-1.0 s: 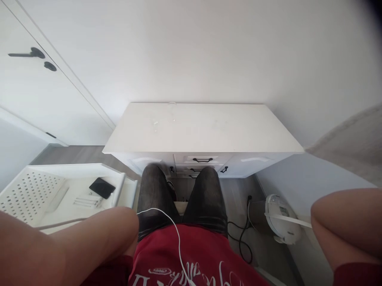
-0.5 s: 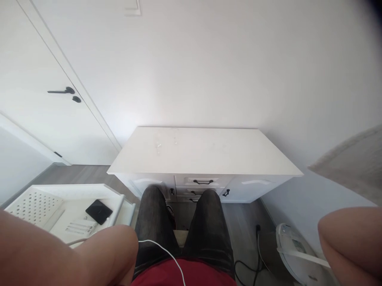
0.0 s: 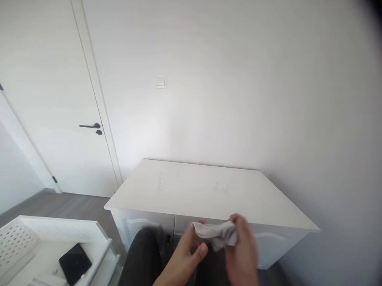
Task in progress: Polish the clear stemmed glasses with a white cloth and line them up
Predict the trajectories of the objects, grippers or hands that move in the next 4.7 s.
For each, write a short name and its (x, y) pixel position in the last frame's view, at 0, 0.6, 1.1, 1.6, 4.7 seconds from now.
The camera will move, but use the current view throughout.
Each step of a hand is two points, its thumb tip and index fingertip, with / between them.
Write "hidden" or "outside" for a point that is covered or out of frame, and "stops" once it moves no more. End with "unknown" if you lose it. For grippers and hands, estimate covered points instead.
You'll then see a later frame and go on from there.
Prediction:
white cloth: (216, 234) (189, 276) (199, 267) (203, 256) hidden
clear stemmed glass: (162, 185) (162, 185) (162, 185) (169, 186) (188, 261)
left hand: (207, 253)/(206, 236) (190, 260)/(191, 260) (164, 188)/(161, 184) (174, 188)/(171, 182) (184, 238)/(182, 247)
right hand: (232, 222)/(226, 222) (194, 258)/(190, 253) (208, 256)/(204, 251) (220, 244)/(212, 243) unknown

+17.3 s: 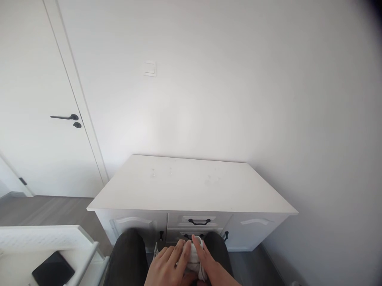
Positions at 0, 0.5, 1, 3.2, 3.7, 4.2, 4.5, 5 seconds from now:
white cloth: (195, 259) (195, 264) (217, 256) hidden (178, 252) (178, 227) (174, 219) (165, 223)
clear stemmed glass: (181, 259) (181, 263) (192, 251) (222, 197) (219, 186) stops
left hand: (192, 270)/(192, 245) (192, 281)/(194, 247) (196, 265)/(192, 237) unknown
right hand: (197, 281)/(192, 239) (202, 277)/(193, 239) (213, 246)/(209, 242) (221, 192)/(224, 191) (186, 243)/(180, 244) (190, 218)/(192, 214) (186, 211)/(188, 204) unknown

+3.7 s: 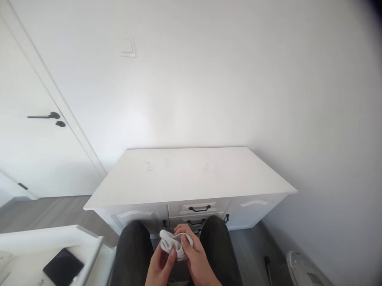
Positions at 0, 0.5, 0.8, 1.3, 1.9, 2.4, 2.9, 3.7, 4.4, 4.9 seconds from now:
white cloth: (175, 243) (172, 221) (165, 215) (155, 220) (164, 215) (179, 229) (199, 191) (175, 222) (180, 245) (171, 263)
clear stemmed glass: (150, 165) (150, 165) (150, 165) (150, 165) (150, 165) (148, 160) (185, 204) (169, 222) (172, 234) (164, 242)
left hand: (173, 246)/(175, 236) (158, 205)/(160, 217) (148, 200)/(152, 212) (148, 201)/(142, 201) (141, 171)/(139, 170) (151, 157)/(148, 155) (185, 207)/(182, 191) (172, 241)/(176, 217) (157, 217)/(156, 216) (143, 235)/(146, 237)
right hand: (183, 234)/(177, 235) (184, 211)/(187, 206) (178, 205)/(181, 197) unknown

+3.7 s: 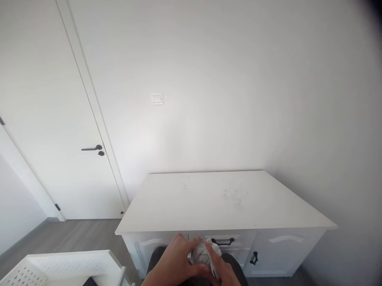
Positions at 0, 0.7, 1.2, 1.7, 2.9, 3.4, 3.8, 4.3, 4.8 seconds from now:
white cloth: (204, 253) (213, 279) outside outside (232, 274) (222, 276) (219, 284) (214, 285) outside
clear stemmed glass: (196, 254) (199, 271) (194, 279) hidden (205, 274) (198, 276) (198, 283) outside outside
left hand: (205, 274)/(206, 248) (187, 246)/(184, 246) (181, 262)/(181, 265) unknown
right hand: (203, 272)/(201, 247) outside/(203, 283) outside/(205, 253) outside/(209, 270) (242, 267)/(230, 249) (230, 269)/(230, 258) (228, 277)/(224, 261) outside/(213, 265) outside/(213, 276)

